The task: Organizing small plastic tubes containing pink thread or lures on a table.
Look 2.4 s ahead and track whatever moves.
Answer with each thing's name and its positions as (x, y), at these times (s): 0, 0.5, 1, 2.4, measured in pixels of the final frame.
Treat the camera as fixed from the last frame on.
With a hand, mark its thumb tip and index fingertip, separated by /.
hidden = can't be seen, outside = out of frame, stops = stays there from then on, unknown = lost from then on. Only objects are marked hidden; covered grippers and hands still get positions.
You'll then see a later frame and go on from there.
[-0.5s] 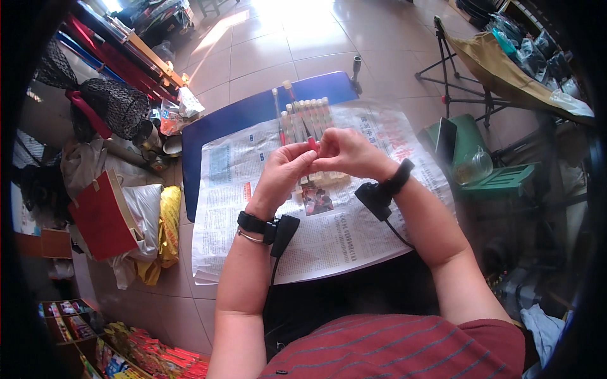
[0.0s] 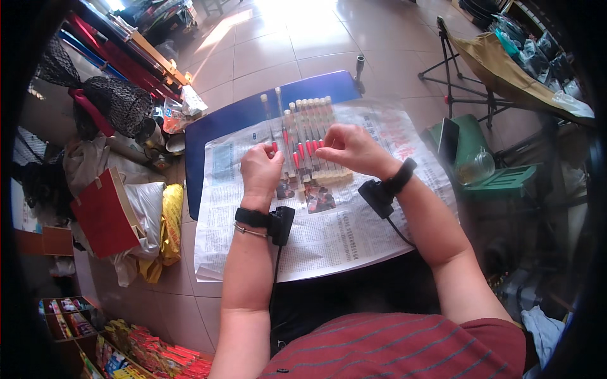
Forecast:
clear plastic tube with pink float: (333, 117) (333, 117) (338, 142) (311, 148)
left hand: (281, 152)/(274, 150) (285, 153)/(274, 150) (290, 156)/(277, 150) (303, 140)/(311, 142)
right hand: (319, 152)/(329, 148) (335, 141)/(343, 140) (345, 148)/(355, 144) (321, 158)/(318, 150)

